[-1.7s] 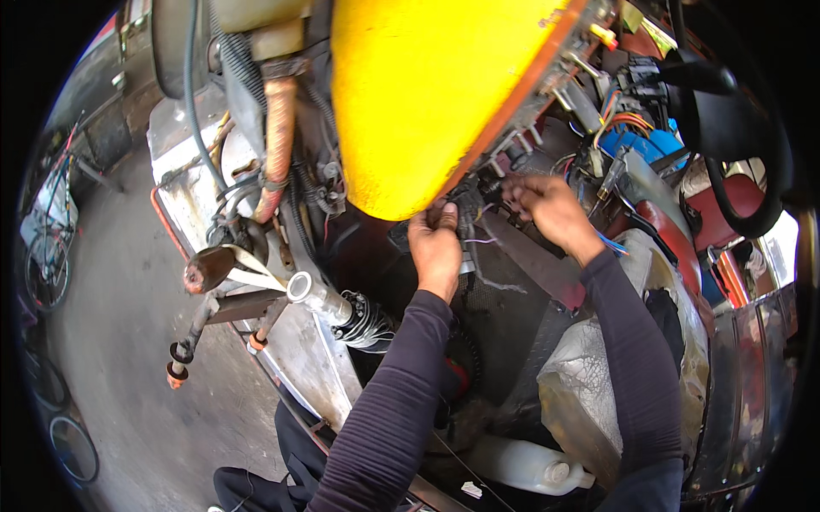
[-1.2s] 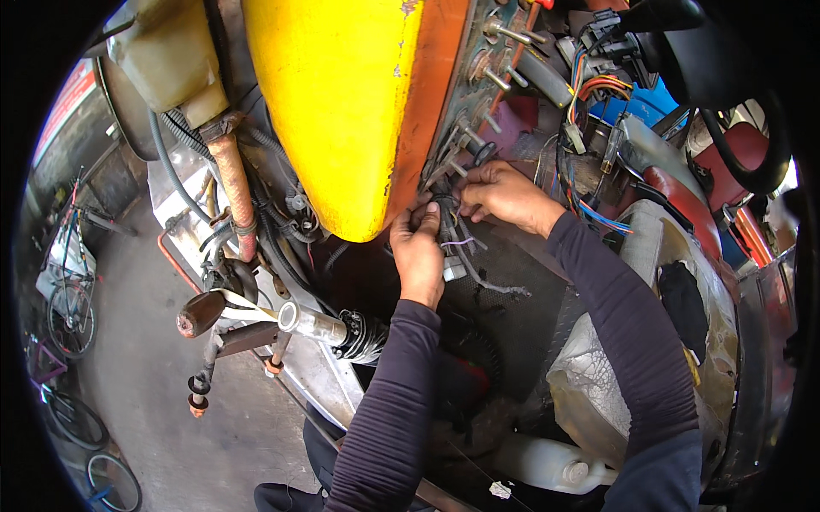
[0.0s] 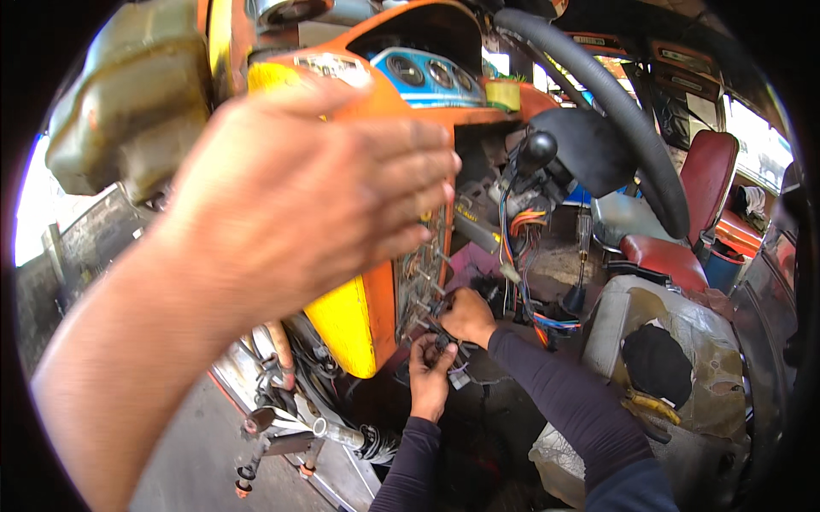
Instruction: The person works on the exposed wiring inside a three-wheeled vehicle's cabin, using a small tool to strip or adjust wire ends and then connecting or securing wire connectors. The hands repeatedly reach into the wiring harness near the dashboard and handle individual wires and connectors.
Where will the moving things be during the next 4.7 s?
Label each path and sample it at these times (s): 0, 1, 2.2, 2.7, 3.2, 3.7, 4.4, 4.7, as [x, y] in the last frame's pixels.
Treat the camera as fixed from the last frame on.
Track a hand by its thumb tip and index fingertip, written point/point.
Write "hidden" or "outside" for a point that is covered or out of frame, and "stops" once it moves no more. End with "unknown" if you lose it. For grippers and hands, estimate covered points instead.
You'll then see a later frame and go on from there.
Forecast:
wiring harness with white connector: [452, 362] [438, 374] [433, 375] [435, 372] [438, 371] [448, 368] [439, 350] [450, 366]
left hand: [452, 347]/[441, 337] [434, 360]/[430, 353] [431, 358]/[429, 354] [432, 353]/[428, 348] [425, 352]/[430, 347] [421, 351]/[409, 337] [425, 352]/[416, 337] [434, 354]/[437, 343]
right hand: [434, 313]/[450, 309] [456, 303]/[457, 315] [450, 332]/[449, 330] [442, 318]/[442, 312] [464, 328]/[454, 328] [455, 346]/[454, 339] [448, 342]/[447, 337] [455, 333]/[453, 330]

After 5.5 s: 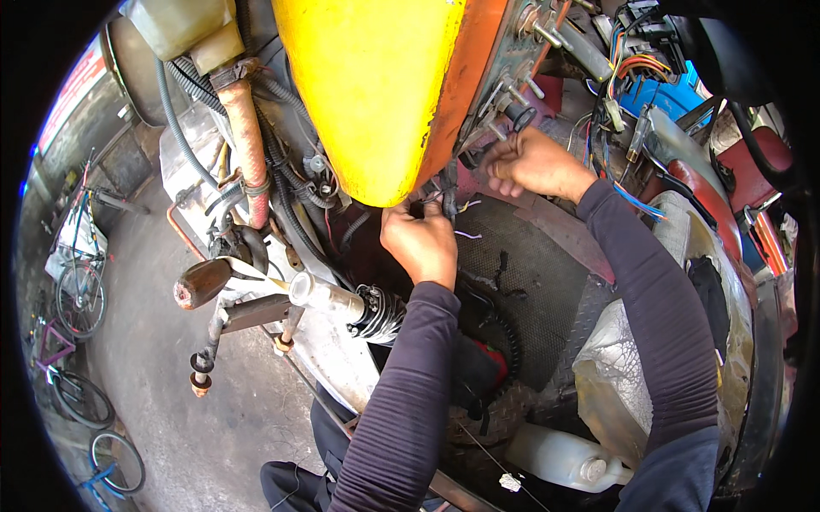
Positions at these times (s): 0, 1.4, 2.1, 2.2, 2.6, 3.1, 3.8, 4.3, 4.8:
wiring harness with white connector: [448, 200] [491, 218] [505, 212] [496, 212] [480, 225] [470, 225] stops
thin black wire: [446, 183] [485, 179] [484, 209] [479, 212] [456, 198] [432, 206] [419, 263] [441, 269] [419, 295]
left hand: [434, 193]/[417, 194] [479, 190]/[474, 192] [483, 207]/[482, 194] [479, 206]/[477, 194] [470, 206]/[469, 218] [454, 249]/[426, 216] [444, 297]/[437, 278] [454, 314]/[459, 290] [472, 328]/[467, 314]
right hand: [495, 171]/[484, 172] [502, 161]/[494, 169] [510, 166]/[505, 183] [499, 180]/[493, 189] [477, 216]/[476, 219] [554, 233]/[555, 236] [469, 272]/[467, 292] [464, 329]/[463, 314] [487, 327]/[482, 310]

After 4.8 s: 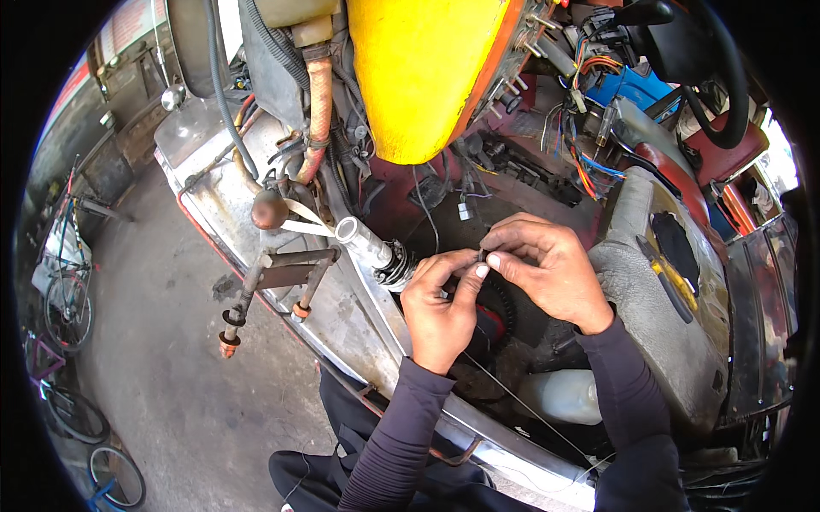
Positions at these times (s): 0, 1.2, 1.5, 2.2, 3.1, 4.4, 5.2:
thin black wire: [437, 241] [442, 229] [450, 233] [443, 245] [457, 239] [450, 235] [447, 234]
test light probe with coiled cord: hidden hidden hidden hidden hidden [499, 243] [501, 223]
left hand: [481, 266]/[476, 255] [451, 262]/[451, 249] [466, 280]/[453, 254] [448, 262]/[454, 273] [474, 278]/[473, 262] [438, 266]/[449, 253] [444, 264]/[445, 245]
right hand: [495, 260]/[490, 246] [487, 272]/[474, 247] [483, 280]/[469, 258] [478, 305]/[480, 299] [475, 276]/[476, 271] [513, 260]/[504, 233] [521, 245]/[517, 225]

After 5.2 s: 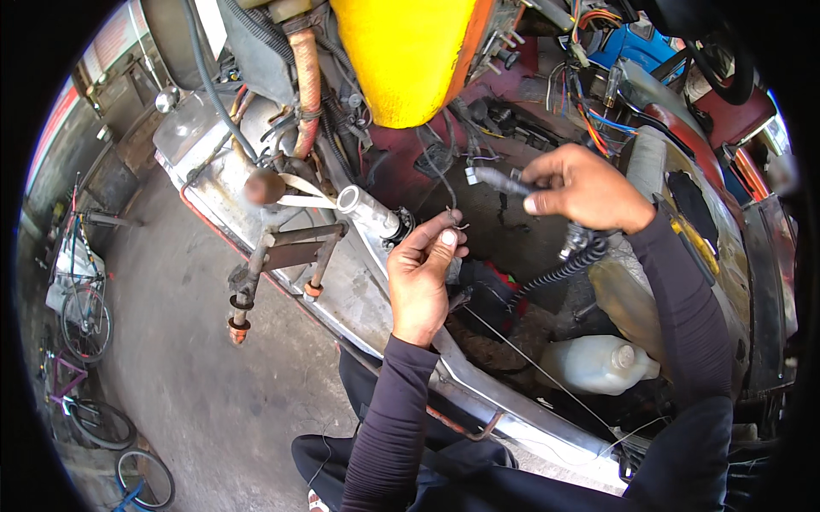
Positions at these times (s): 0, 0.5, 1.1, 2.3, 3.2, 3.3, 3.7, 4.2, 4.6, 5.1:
wiring harness with white connector: [471, 156] [471, 156] [471, 156] [471, 156] [471, 156] [471, 156] [472, 165] [473, 135] [493, 154] [509, 142]
thin black wire: [452, 200] [426, 163] hidden hidden hidden hidden hidden hidden hidden hidden
test light probe with coiled cord: [507, 184] [531, 141] [543, 122] [540, 119] [541, 118] [537, 120] [542, 119] [537, 117] [546, 113] [547, 165]
left hand: [452, 232]/[452, 212] [455, 210]/[436, 170] [492, 225]/[493, 216] [458, 223]/[443, 194] [460, 225]/[455, 199] [457, 218]/[447, 201] [477, 189]/[451, 182] [459, 142]/[454, 126] [463, 147]/[470, 151] [492, 148]/[492, 140]
right hand: [531, 207]/[525, 186] [537, 162]/[546, 163] [545, 142]/[553, 142] [542, 135]/[553, 138] [544, 135]/[554, 136] [543, 137]/[551, 138] [546, 134]/[556, 136] [547, 132]/[556, 138] [551, 123]/[560, 129] [556, 178]/[566, 200]

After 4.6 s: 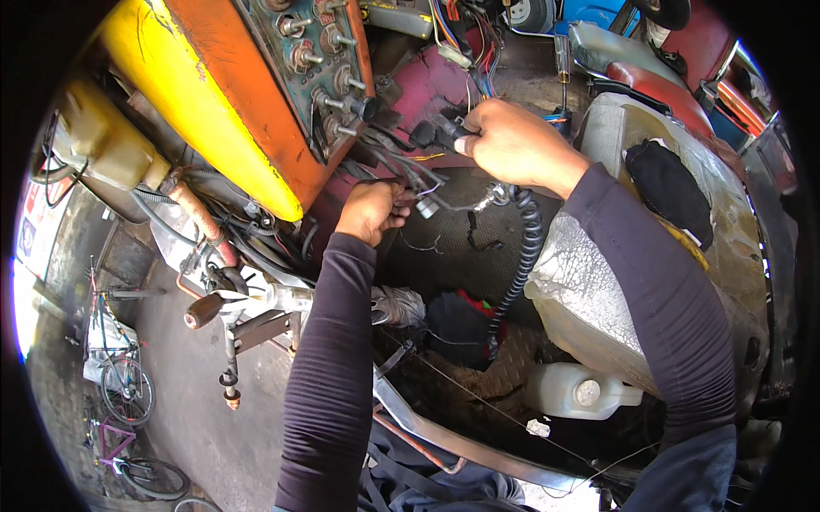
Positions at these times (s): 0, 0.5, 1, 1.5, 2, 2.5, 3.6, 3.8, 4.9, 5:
wiring harness with white connector: [420, 192] [415, 184] [401, 195] [398, 196] [396, 196] [414, 196] [392, 199] [400, 199] stops
test light probe with coiled cord: [456, 133] [454, 202] [452, 215] [451, 213] [460, 210] [479, 205] [453, 212] [457, 214] [467, 206] [468, 207]
left hand: [399, 188]/[409, 188] [415, 187]/[420, 175] [401, 183]/[410, 184] [399, 183]/[410, 185] [406, 185]/[420, 178] [424, 174]/[441, 175] [407, 188]/[419, 187] [410, 187]/[422, 187] [419, 184]/[433, 184] [419, 184]/[434, 183]
right hand: [462, 143]/[480, 144] [464, 215]/[487, 232] [465, 229]/[486, 234] [466, 228]/[485, 231] [468, 230]/[494, 219] [490, 217]/[500, 220] [467, 229]/[484, 219] [469, 230]/[483, 220] [480, 221]/[492, 219] [481, 222]/[492, 219]

